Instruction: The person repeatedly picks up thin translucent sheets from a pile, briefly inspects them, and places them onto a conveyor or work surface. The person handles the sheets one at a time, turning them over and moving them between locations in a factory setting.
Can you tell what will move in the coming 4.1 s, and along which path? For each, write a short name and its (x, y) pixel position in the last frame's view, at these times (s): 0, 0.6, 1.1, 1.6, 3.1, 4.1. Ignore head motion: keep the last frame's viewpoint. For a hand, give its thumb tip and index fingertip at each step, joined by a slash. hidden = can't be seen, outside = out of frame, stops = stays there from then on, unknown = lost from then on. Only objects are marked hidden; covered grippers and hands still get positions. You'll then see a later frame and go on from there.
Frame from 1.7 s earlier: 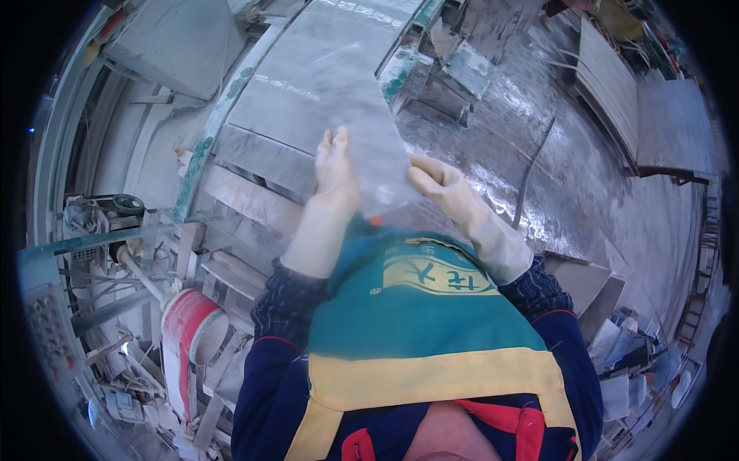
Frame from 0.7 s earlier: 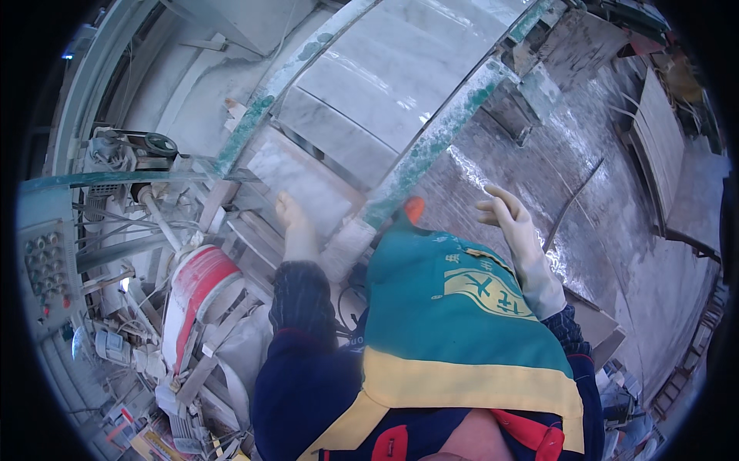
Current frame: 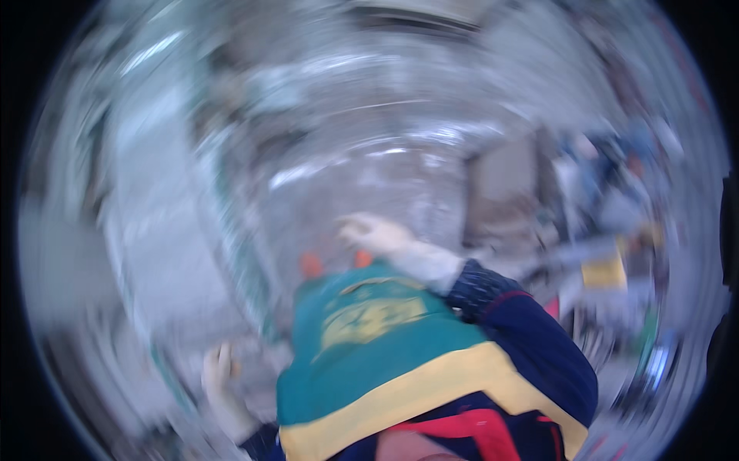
gray-white marble tile: hidden (575, 295) (564, 294) (563, 293) (574, 246) (544, 203)
left hand: (226, 342)/(234, 350) (373, 194)/(371, 187) (442, 182)/(437, 176) (469, 184)/(466, 179) (556, 235)/(552, 231) (540, 189)/(531, 186)
right hand: (347, 232)/(342, 222) (535, 293)/(546, 291) (530, 301)/(550, 304) (533, 304)/(550, 301) (558, 260)/(569, 247) (573, 181)/(569, 177)

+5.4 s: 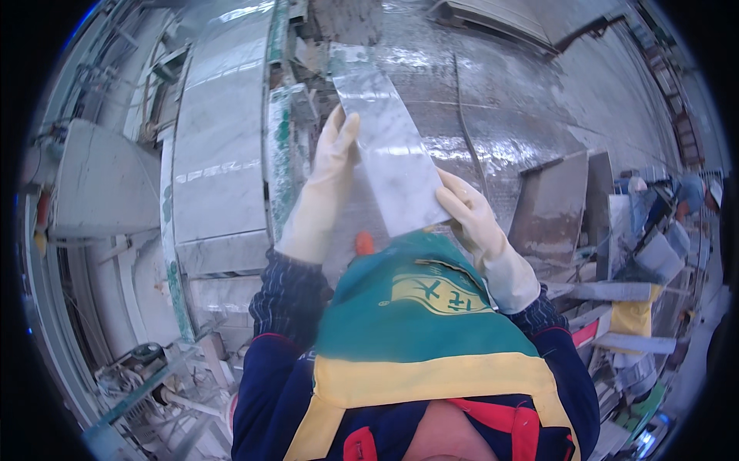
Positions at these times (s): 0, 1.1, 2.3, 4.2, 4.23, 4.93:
gray-white marble tile: (388, 150) (307, 171) (244, 299) hidden hidden hidden
left hand: (353, 113)/(354, 98) (288, 181)/(284, 180) (233, 318)/(238, 313) (505, 210)/(509, 206) (507, 209)/(509, 205) (548, 209)/(549, 210)
right hand: (439, 193)/(421, 171) (346, 188)/(339, 181) (415, 175)/(406, 172) (551, 329)/(550, 325) (553, 329)/(551, 325) (535, 360)/(532, 372)

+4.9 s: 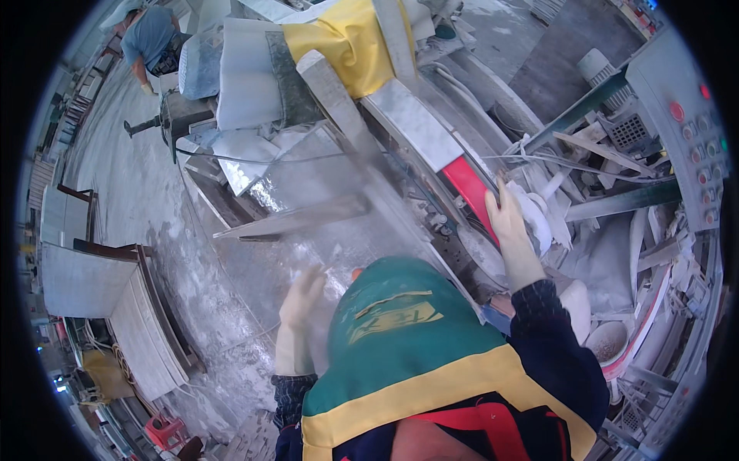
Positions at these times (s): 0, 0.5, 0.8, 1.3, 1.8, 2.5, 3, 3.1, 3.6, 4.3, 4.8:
gray-white marble tile: (416, 124) (416, 124) (416, 124) (424, 136) (423, 142) (302, 284) outside outside outside outside (494, 457)
left hand: (318, 282)/(315, 269) (312, 291)/(307, 282) (348, 368)/(342, 364) (339, 397)/(335, 390) (323, 387)/(320, 381) (328, 315)/(336, 290) outside outside outside outside (502, 445)/(500, 444)
right hand: (487, 192)/(498, 176) (481, 181)/(486, 162) (443, 134)/(450, 119) (449, 165)/(451, 145) (461, 180)/(453, 142) (348, 195)/(320, 196) (373, 435)/(360, 457) (377, 452)/outside outside outside (433, 460)/(423, 455)

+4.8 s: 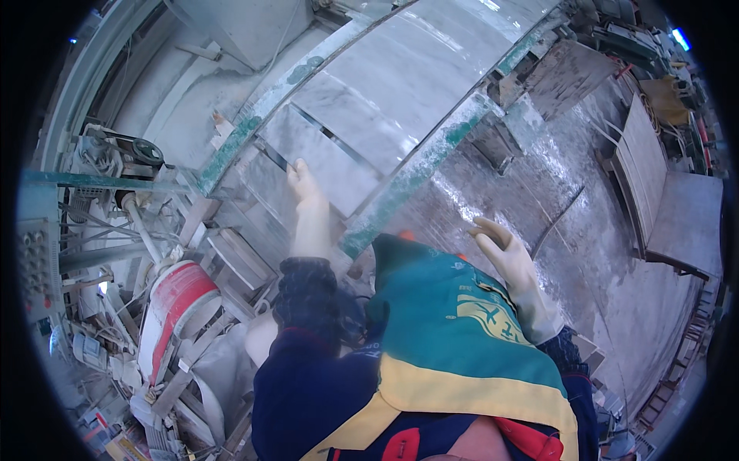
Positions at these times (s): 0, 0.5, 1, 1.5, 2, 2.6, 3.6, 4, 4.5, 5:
gray-white marble tile: (320, 159) (324, 157) (309, 171) hidden hidden hidden hidden hidden hidden hidden
left hand: (298, 160)/(297, 153) (302, 157)/(295, 159) (293, 167)/(285, 169) (424, 115)/(406, 122) (548, 170)/(538, 168) (609, 127)/(603, 128) (599, 63)/(594, 62) (599, 63)/(596, 66) (611, 60)/(607, 63) (617, 57)/(615, 60)
right hand: (482, 238)/(479, 222) (473, 232)/(469, 217) (482, 228)/(478, 217) (568, 227)/(560, 218) (620, 195)/(610, 193) (612, 231)/(611, 233) (648, 118)/(645, 119) (647, 127)/(645, 128) (648, 52)/(646, 53) (633, 30)/(630, 31)

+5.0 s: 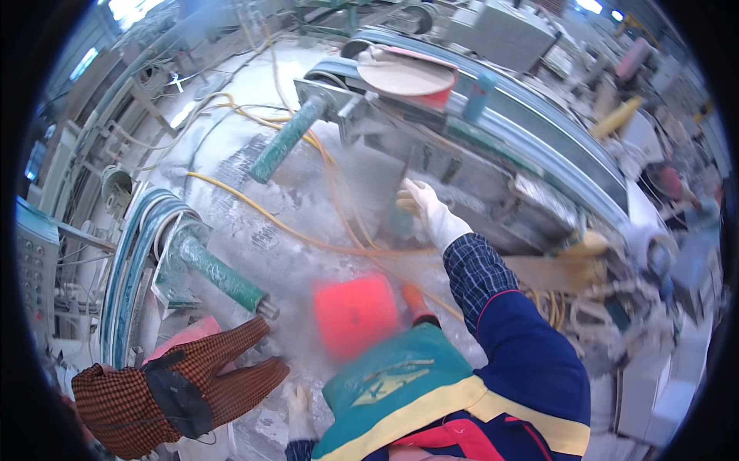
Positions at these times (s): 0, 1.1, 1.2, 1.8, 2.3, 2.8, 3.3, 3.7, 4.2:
long dark metal bar: hidden hidden hidden (302, 443) outside outside outside outside outside
left hand: (302, 385)/(304, 388) (380, 430)/(379, 429) (387, 433)/(389, 432) (360, 456)/(361, 450) outside outside outside outside outside
right hand: (405, 182)/(404, 185) (367, 143)/(361, 143) (360, 177)/(352, 174) (316, 438)/(312, 428) outside outside outside outside outside

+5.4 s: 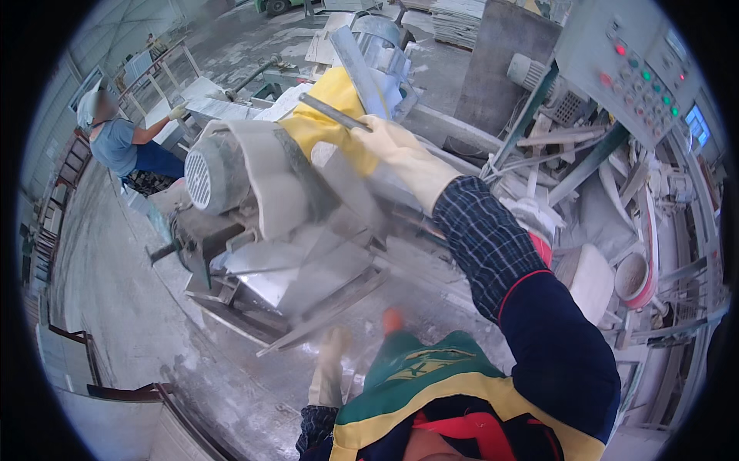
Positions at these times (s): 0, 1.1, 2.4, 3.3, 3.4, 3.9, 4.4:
gray-white marble tile: hidden (482, 220) outside outside outside outside outside
left hand: (338, 331)/(341, 329) (423, 367)/(417, 363) outside outside outside outside outside
right hand: (353, 132)/(359, 122) (514, 254)/(505, 220) outside (523, 449)/(500, 459) (520, 454)/outside (528, 456)/(516, 458) outside

